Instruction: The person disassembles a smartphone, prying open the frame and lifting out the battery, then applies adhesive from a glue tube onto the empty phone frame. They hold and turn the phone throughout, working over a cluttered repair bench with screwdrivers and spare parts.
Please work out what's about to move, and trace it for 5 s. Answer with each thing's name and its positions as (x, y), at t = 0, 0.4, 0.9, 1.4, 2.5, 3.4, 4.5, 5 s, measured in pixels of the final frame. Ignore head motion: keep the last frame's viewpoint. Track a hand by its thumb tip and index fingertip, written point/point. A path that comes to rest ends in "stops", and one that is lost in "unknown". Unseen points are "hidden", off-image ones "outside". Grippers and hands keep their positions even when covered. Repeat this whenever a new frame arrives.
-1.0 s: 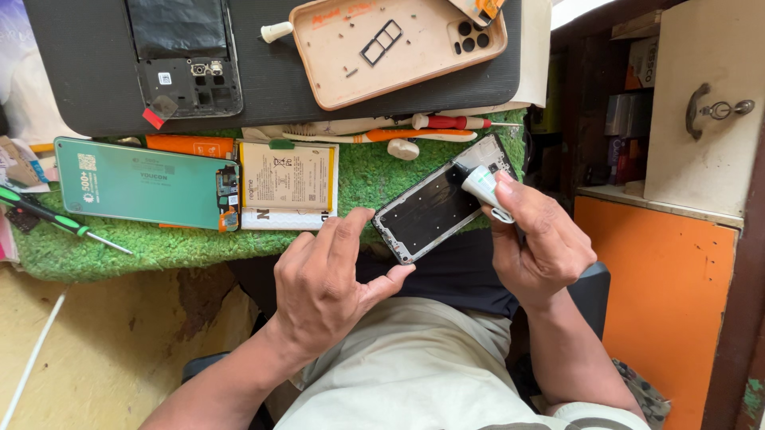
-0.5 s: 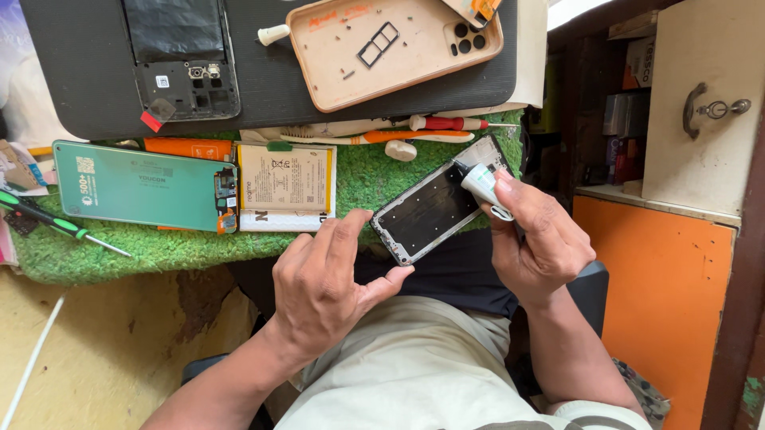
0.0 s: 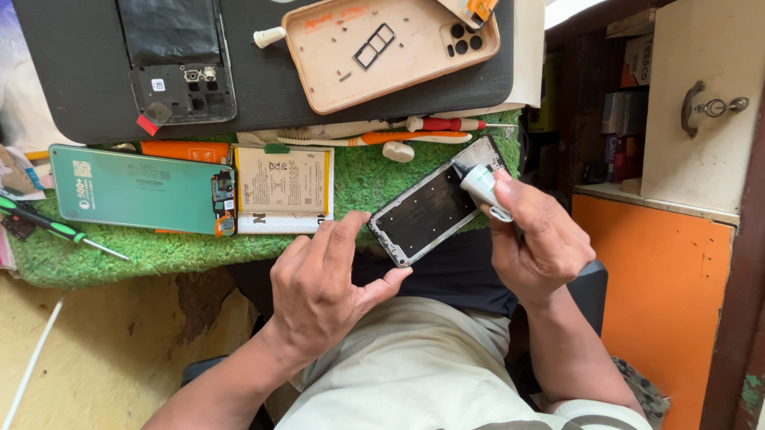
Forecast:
white glue tube with black nozzle: (482, 186) (499, 172) (498, 172) (504, 170) (512, 166) (516, 165) (513, 164) (520, 165)
right hand: (493, 193)/(504, 180) (508, 183)/(520, 170) (505, 183)/(520, 169) (512, 180)/(526, 166) (521, 177)/(535, 160) (522, 175)/(538, 160) (521, 175)/(537, 159) (525, 174)/(543, 160)

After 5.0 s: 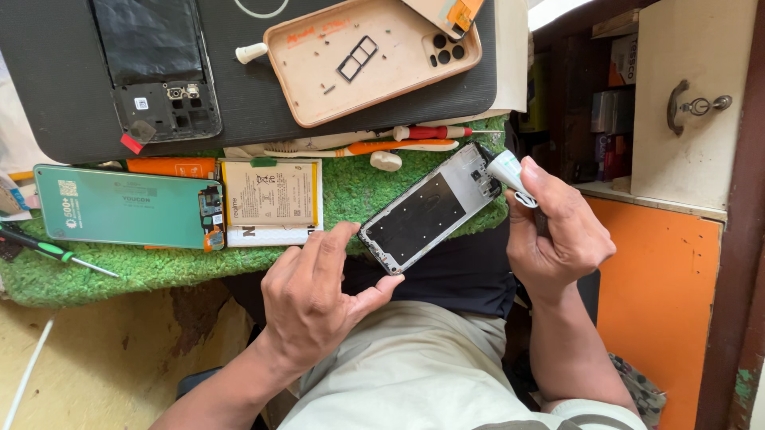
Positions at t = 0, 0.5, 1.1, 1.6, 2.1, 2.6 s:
silver and black phone frame: (430, 208) (437, 222) (439, 252) (430, 234) (421, 232) hidden
white glue tube with black nozzle: (507, 172) (560, 181) (488, 205) (430, 208) (402, 223) (399, 222)
left hand: (396, 278)/(349, 227) (424, 302)/(366, 249) (426, 313)/(415, 248) (415, 301)/(440, 225) (419, 313)/(433, 223) unknown
right hand: (513, 180)/(529, 166) (565, 201)/(580, 169) (502, 229)/(500, 186) (452, 219)/(441, 190) (429, 229)/(410, 207) (425, 227)/(411, 207)

